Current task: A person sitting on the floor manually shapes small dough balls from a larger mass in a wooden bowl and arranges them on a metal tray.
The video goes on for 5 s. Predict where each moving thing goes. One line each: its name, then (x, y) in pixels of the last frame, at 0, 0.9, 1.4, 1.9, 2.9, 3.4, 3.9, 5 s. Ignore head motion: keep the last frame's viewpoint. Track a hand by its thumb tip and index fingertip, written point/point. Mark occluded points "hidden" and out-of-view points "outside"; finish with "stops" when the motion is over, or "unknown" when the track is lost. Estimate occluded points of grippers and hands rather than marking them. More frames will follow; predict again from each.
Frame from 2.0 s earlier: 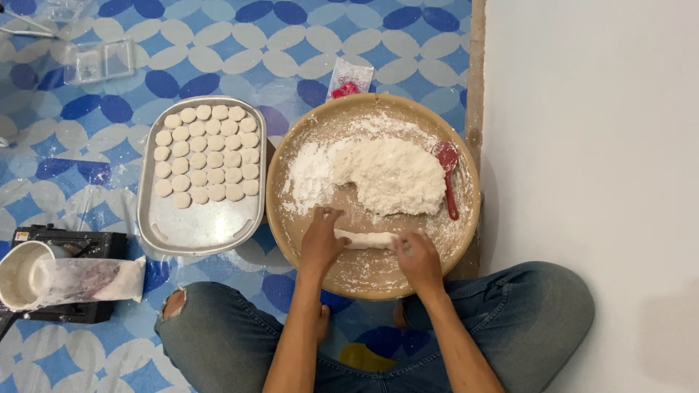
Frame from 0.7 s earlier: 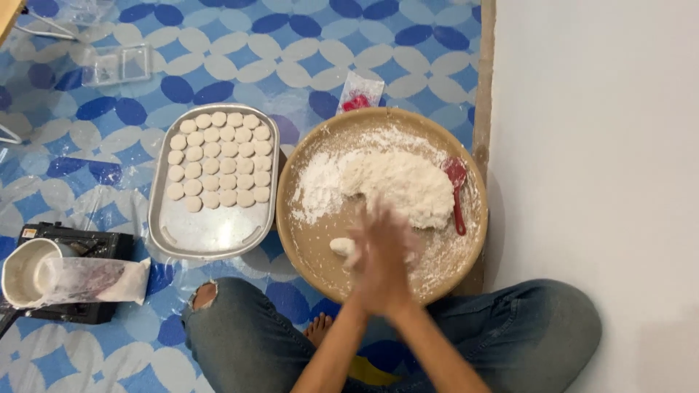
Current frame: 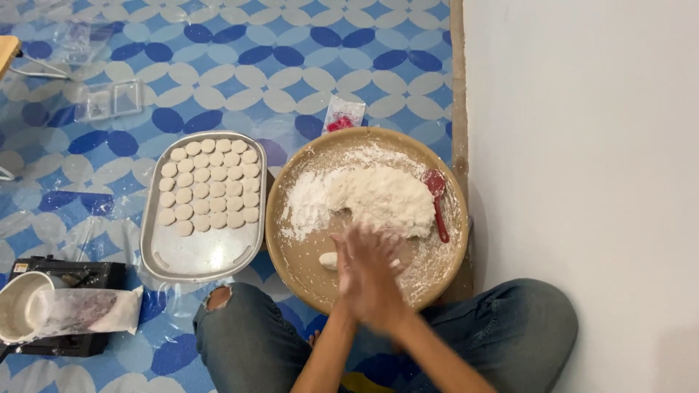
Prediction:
small white dough piece: hidden (399, 253) (373, 260) (354, 291) (385, 252) (370, 265) (373, 266) (350, 278)
left hand: (331, 238)/(371, 213) (394, 261)/(396, 248) (356, 241)/(384, 245) (334, 247)/(362, 219) (349, 256)/(391, 234) (332, 255)/(379, 242) (334, 254)/(387, 244) (330, 246)/(369, 228)
right hand: (349, 289)/(350, 239) (428, 205)/(421, 188) (375, 282)/(375, 243) (359, 269)/(359, 225) (409, 205)/(409, 181) (388, 222)/(386, 203) (386, 213)/(399, 192) (364, 244)/(368, 233)

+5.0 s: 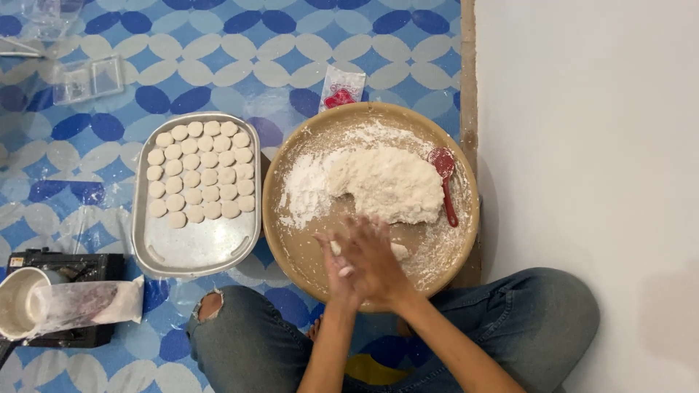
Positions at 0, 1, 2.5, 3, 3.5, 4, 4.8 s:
small white dough piece: (345, 271) hidden hidden (357, 214) (388, 227) (369, 224) (369, 224)
left hand: (323, 237)/(363, 215) (366, 232)/(367, 226) (380, 224)/(346, 211) (360, 230)/(349, 211) (372, 225)/(372, 216) (376, 256)/(369, 231) (376, 256)/(372, 225)
right hand: (358, 236)/(363, 222) (390, 245)/(410, 228) (406, 251)/(401, 236) (407, 254)/(403, 235) (392, 250)/(390, 230) (383, 254)/(379, 233) (380, 253)/(379, 230)

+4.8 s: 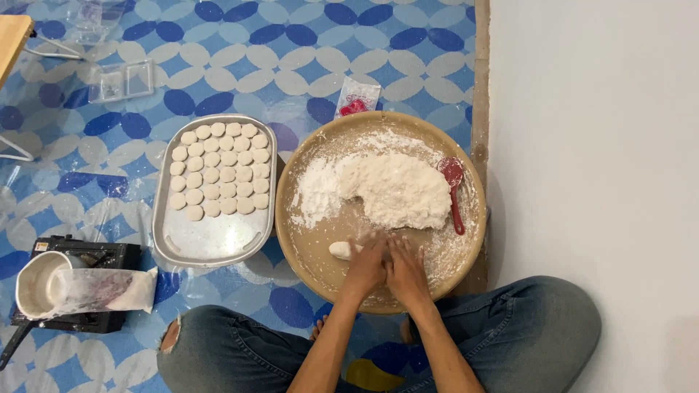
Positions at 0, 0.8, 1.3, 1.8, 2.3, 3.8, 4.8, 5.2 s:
small white dough piece: (379, 232) (379, 232) (379, 232) (379, 232) (379, 232) hidden (352, 267) (356, 266)
left hand: (385, 264)/(381, 233) (365, 247)/(361, 228) (352, 232)/(354, 223) (401, 261)/(403, 241) (397, 246)/(383, 236) (373, 246)/(375, 231) (373, 293)/(362, 269) (361, 287)/(359, 264)
right hand: (389, 262)/(388, 239) (373, 259)/(370, 234) (382, 249)/(393, 239) (409, 248)/(409, 234) (415, 252)/(415, 238) (415, 243)/(427, 232) (407, 287)/(407, 289) (383, 301)/(380, 281)

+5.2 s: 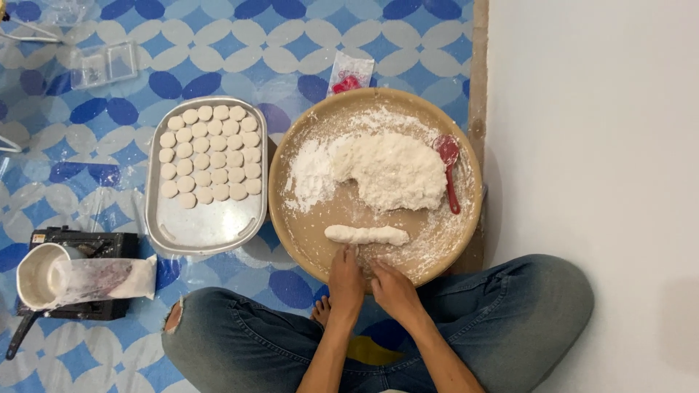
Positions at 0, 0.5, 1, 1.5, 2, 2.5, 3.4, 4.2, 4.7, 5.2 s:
small white dough piece: (351, 248) (374, 251) (375, 236) (371, 240) (375, 243) (375, 244) (371, 237) (380, 237) stops
left hand: (356, 268)/(354, 246) (375, 259)/(364, 240) (380, 252)/(365, 218) (371, 246)/(361, 231) (370, 243)/(366, 238) (375, 247)/(368, 240) (367, 240)/(365, 237) (369, 241)/(367, 238) (366, 241)/(361, 232) (371, 245)/(364, 231)
right hand: (377, 282)/(374, 263) (373, 257)/(375, 243) (378, 236)/(382, 231) (380, 243)/(381, 235) (379, 242)/(384, 232) (378, 239)/(381, 227) (375, 241)/(376, 228) (383, 237)/(388, 228) stops

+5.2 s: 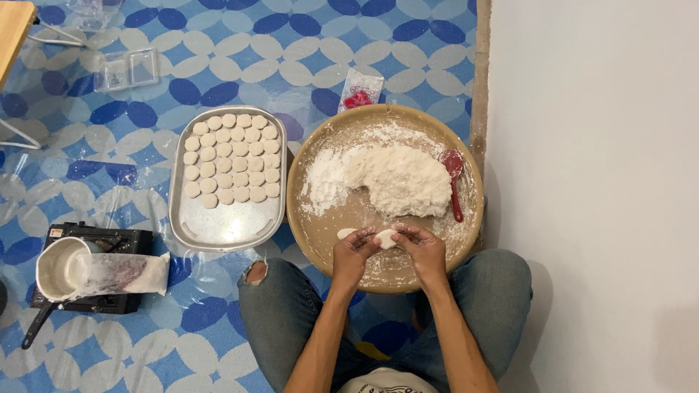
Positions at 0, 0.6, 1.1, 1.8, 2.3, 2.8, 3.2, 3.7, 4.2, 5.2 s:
small white dough piece: (386, 238) (385, 241) (391, 239) (386, 232) (385, 234) (388, 242) (387, 244) (386, 242) (393, 251) (387, 241)
left hand: (380, 244)/(373, 230) (387, 249)/(379, 231) (389, 248)/(383, 235) (384, 241)/(377, 230) (384, 246)/(376, 236) (386, 250)/(381, 247) (384, 245)/(381, 237) (385, 240)/(381, 234) (386, 245)/(381, 240) (380, 245)/(371, 231)

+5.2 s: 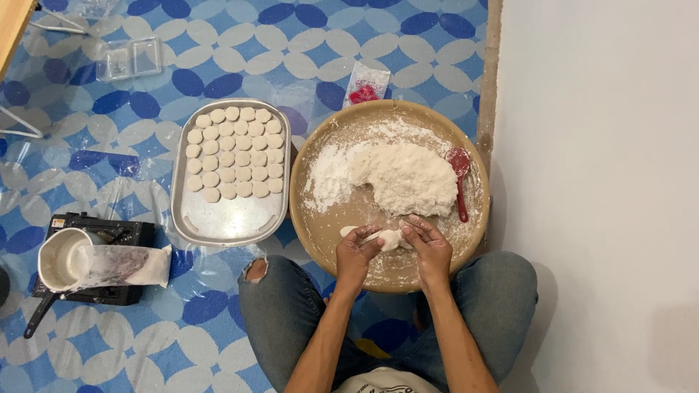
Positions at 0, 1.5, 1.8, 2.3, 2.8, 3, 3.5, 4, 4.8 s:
right hand: (404, 229)/(410, 219) (392, 240)/(397, 229) (396, 237)/(400, 227) (400, 232)/(401, 219) (392, 240)/(394, 225) (391, 238)/(389, 225) (390, 236)/(391, 217) (394, 234)/(388, 226) (388, 239)/(390, 224)

